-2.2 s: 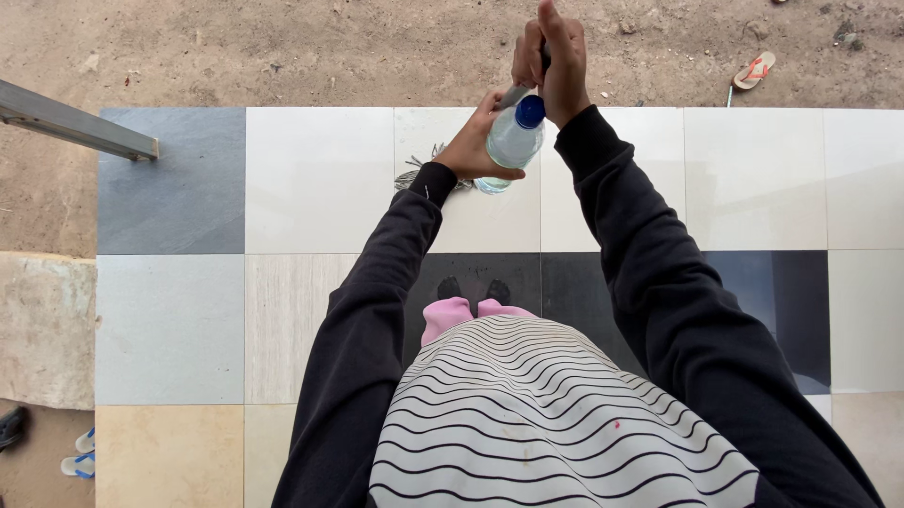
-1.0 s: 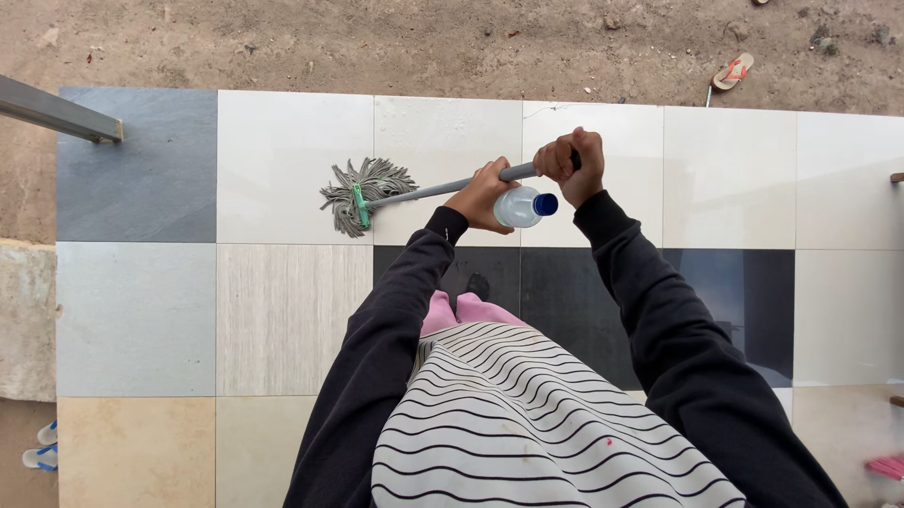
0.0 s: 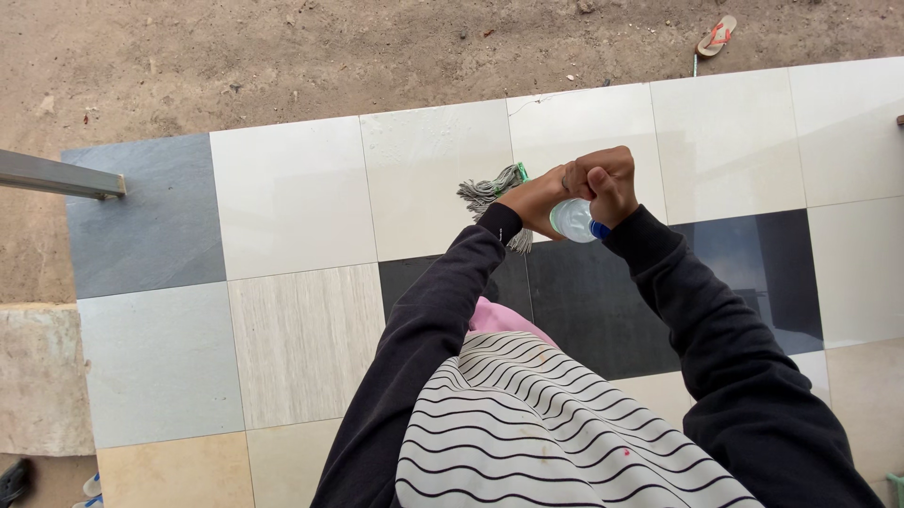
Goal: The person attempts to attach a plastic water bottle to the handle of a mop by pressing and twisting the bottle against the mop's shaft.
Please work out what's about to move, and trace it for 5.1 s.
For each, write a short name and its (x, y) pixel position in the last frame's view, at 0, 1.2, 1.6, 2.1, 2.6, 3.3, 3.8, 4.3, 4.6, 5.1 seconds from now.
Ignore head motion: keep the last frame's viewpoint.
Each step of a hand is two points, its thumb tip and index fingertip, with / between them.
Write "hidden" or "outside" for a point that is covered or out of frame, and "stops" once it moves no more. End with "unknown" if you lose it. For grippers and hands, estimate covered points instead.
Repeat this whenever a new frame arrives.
string mop with grey handle: (514, 179) (448, 120) (525, 124) (446, 133) (359, 164) (492, 144) (503, 157) (441, 179) (397, 193) (452, 193)
clear plastic water bottle: (569, 220) (525, 154) (561, 182) (519, 179) (440, 208) (534, 195) (565, 203) (522, 218) (479, 225) (532, 228)
blue bottle cap: (597, 229) hidden hidden (548, 177) (462, 207) (534, 201) (595, 196) (551, 210) (505, 217) (554, 223)
left hand: (566, 240)/(587, 198) (528, 181)/(529, 136) (552, 204)/(574, 158) (510, 201)/(527, 159) (435, 227)/(432, 198) (546, 210)/(541, 155) (559, 230)/(568, 187) (515, 248)/(521, 204) (473, 254)/(477, 215) (531, 255)/(537, 209)
right hand: (598, 169)/(595, 196) (519, 80)/(531, 124) (550, 124)/(556, 145) (559, 116)/(555, 152) (454, 167)/(469, 198) (509, 156)/(524, 171) (607, 152)/(603, 180) (571, 176)/(567, 201) (513, 180)/(519, 210) (561, 162)/(570, 206)

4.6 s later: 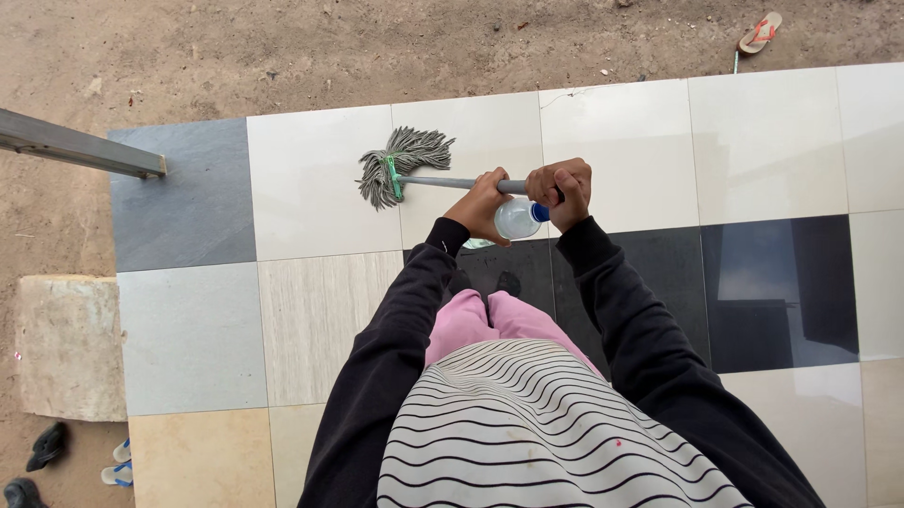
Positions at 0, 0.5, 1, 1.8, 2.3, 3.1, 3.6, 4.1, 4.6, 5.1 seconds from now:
string mop with grey handle: (435, 181) (491, 184) (564, 197) (436, 237) (527, 224) (558, 227) (518, 245) (632, 241) (644, 243) (589, 244)
clear plastic water bottle: (513, 219) (568, 224) (607, 246) (516, 270) (591, 264) (625, 283) (603, 291) (692, 298) (708, 300) (649, 295)
blue bottle cap: (540, 212) (591, 220) (571, 241) (542, 270) (613, 268) (660, 294) (627, 302) (719, 308) (738, 309) (673, 303)
left hand: (505, 247)/(512, 208) (565, 251)/(574, 205) (602, 268)/(625, 220) (510, 292)/(518, 256) (591, 287)/(608, 249) (616, 300)/(632, 266) (601, 307)/(612, 277) (686, 314)/(696, 281) (698, 320)/(717, 284) (641, 318)/(653, 282)
right hand: (556, 172)/(559, 203) (609, 155)/(614, 201) (631, 179)/(631, 221) (565, 227)/(573, 256) (636, 213)/(648, 252) (726, 257)/(709, 282) (696, 265)/(701, 294) (816, 278)/(817, 306) (852, 290)/(839, 305) (769, 280)/(768, 298)

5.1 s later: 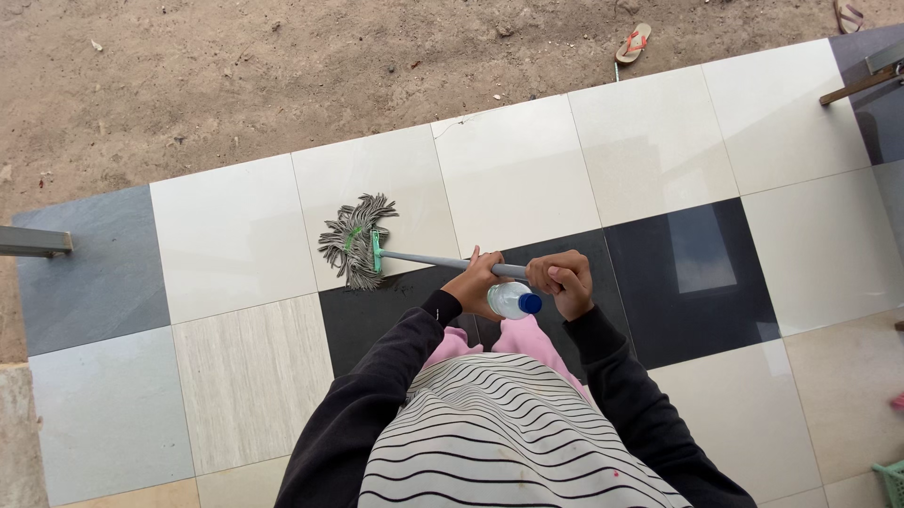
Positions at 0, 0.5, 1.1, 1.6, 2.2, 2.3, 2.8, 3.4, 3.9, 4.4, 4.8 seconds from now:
string mop with grey handle: (421, 258) (515, 238) (544, 229) (479, 232) (560, 205) (571, 196) (567, 179) (590, 135) (599, 135) (587, 148) (588, 146)
clear plastic water bottle: (507, 299) (594, 282) (638, 263) (554, 252) (624, 233) (634, 225) (638, 179) (621, 161) (630, 165) (637, 181) (634, 176)
blue bottle cap: (530, 303) (618, 290) (663, 263) (577, 253) (648, 233) (659, 224) (660, 170) (632, 132) (625, 147) (628, 151) (620, 146)
left hand: (502, 322)/(511, 285) (590, 305)/(600, 269) (636, 289)/(643, 251) (556, 274)/(558, 239) (627, 253)/(625, 217) (639, 247)/(641, 207) (647, 203)/(646, 159) (628, 186)/(618, 142) (637, 187)/(630, 141) (628, 166)/(617, 147) (625, 153)/(616, 132)
right hand: (553, 273)/(562, 289) (657, 248)/(671, 268) (729, 224)/(730, 238) (606, 214)/(613, 229) (681, 187)/(695, 208) (693, 179)/(707, 199) (666, 228)/(668, 144) (606, 205)/(652, 114) (610, 187)/(660, 124) (617, 202)/(636, 143) (613, 196)/(628, 139)

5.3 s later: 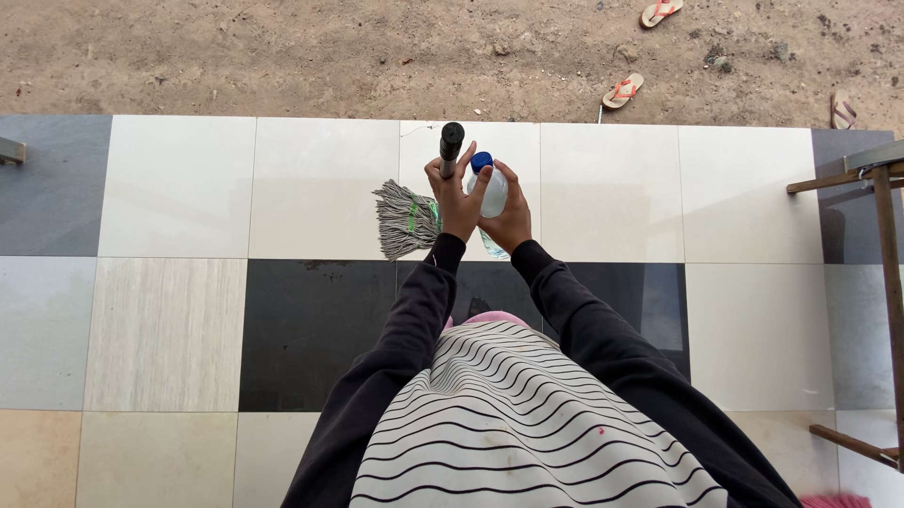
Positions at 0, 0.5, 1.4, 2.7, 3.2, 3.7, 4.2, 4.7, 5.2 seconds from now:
string mop with grey handle: (448, 169) (452, 164) (447, 161) (423, 179) (421, 170) (445, 161) (461, 114) (459, 112) (445, 118)
clear plastic water bottle: (490, 198) (488, 196) (485, 192) (528, 158) (523, 155) (511, 156) (503, 152) (503, 155) (491, 167)
blue bottle cap: (482, 162) (477, 162) (475, 158) (425, 122) (435, 123) (474, 118) (487, 114) (479, 119) (467, 130)
left hand: (490, 171)/(471, 151) (483, 163)/(477, 155) (484, 163)/(475, 151) (441, 116)/(433, 121) (445, 117)/(439, 123) (486, 120)/(476, 113) (498, 119)/(487, 107) (487, 119)/(474, 116) (491, 119)/(471, 117)
right hand: (463, 212)/(495, 162) (464, 204)/(495, 165) (461, 203)/(492, 160) (514, 172)/(534, 129) (510, 171)/(531, 126) (493, 170)/(517, 122) (484, 166)/(509, 119) (493, 170)/(503, 120) (472, 188)/(491, 135)

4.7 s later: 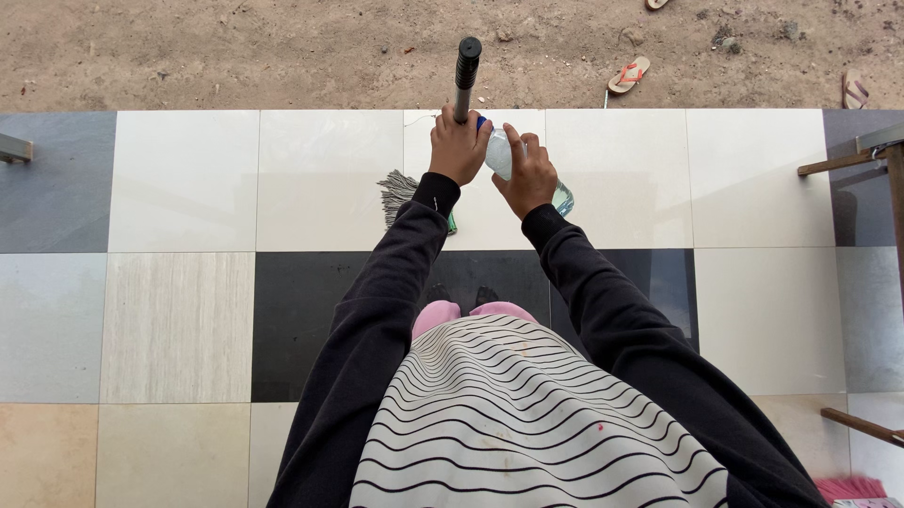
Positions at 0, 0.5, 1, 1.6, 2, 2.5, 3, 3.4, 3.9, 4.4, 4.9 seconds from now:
string mop with grey handle: (460, 117) (447, 124) (458, 178) (468, 151) (471, 165) (474, 157) (472, 214) (546, 212) (555, 248) (456, 240) (570, 215)
clear plastic water bottle: (507, 161) (495, 173) (501, 214) (483, 196) (481, 201) (489, 205) (536, 215) (595, 235) (640, 282) (534, 273) (632, 247)
blue bottle cap: (482, 124) (469, 135) (479, 148) (491, 163) (501, 172) (500, 187) (555, 202) (609, 235) (682, 280) (558, 270) (662, 248)
left hand: (490, 123)/(476, 121) (494, 124)/(473, 121) (475, 156)/(488, 161) (487, 221)/(496, 147) (485, 247)/(489, 163) (499, 230)/(495, 179) (546, 239)/(546, 193) (600, 264)/(611, 204) (635, 309)/(646, 270) (533, 297)/(535, 263) (626, 272)/(640, 235)
right hand: (496, 175)/(507, 125) (476, 195)/(494, 141) (486, 216)/(478, 174) (476, 219)/(477, 162) (473, 226)/(494, 151) (468, 172)/(470, 134) (522, 142)/(542, 173) (587, 180)/(601, 202) (719, 234)/(732, 259) (574, 240)/(585, 257) (657, 201)/(661, 216)

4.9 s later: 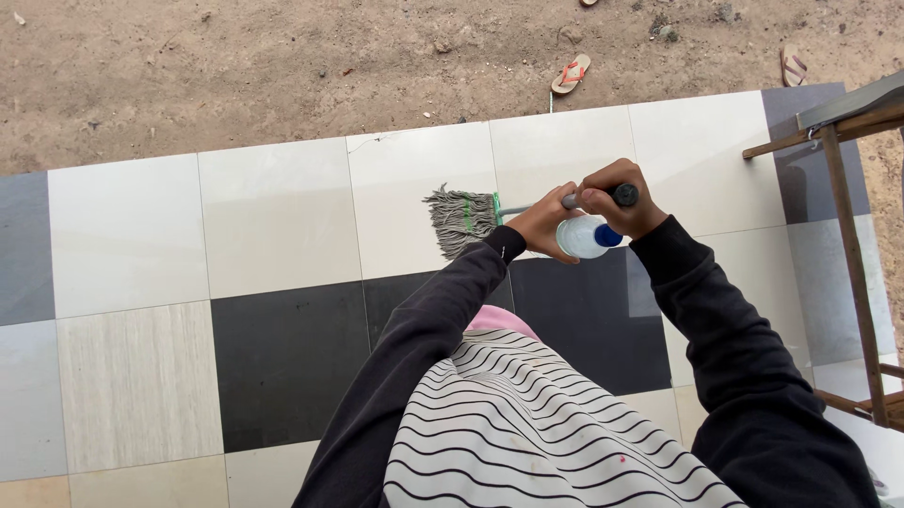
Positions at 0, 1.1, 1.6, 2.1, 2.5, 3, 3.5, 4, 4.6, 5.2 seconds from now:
string mop with grey handle: (513, 212) (374, 211) (474, 169) (495, 148) (499, 144) (436, 166) (345, 182) (423, 138) (490, 140) (362, 249)
clear plastic water bottle: (579, 237) (455, 243) (541, 200) (534, 174) (548, 163) (516, 179) (424, 214) (490, 174) (536, 192) (450, 273)
blue bottle cap: (607, 236) (476, 243) (558, 195) (546, 144) (574, 151) (541, 167) hidden hidden (554, 190) (466, 269)
left hand: (575, 262)/(586, 224) (453, 264)/(450, 232) (551, 222)/(545, 187) (550, 195)/(529, 146) (552, 190)/(561, 143) (515, 207)/(516, 169) (437, 228)/(424, 206) (507, 187)/(489, 160) (532, 216)/(541, 182) (454, 291)/(452, 260)
right hand: (589, 193)/(596, 207) (475, 216)/(480, 231) (548, 157)/(556, 180) (592, 84)/(606, 109) (572, 71)/(596, 94) (568, 107)/(582, 128) (436, 193)/(451, 203) (482, 140)/(492, 153) (545, 159)/(558, 174) (483, 236)/(499, 247)

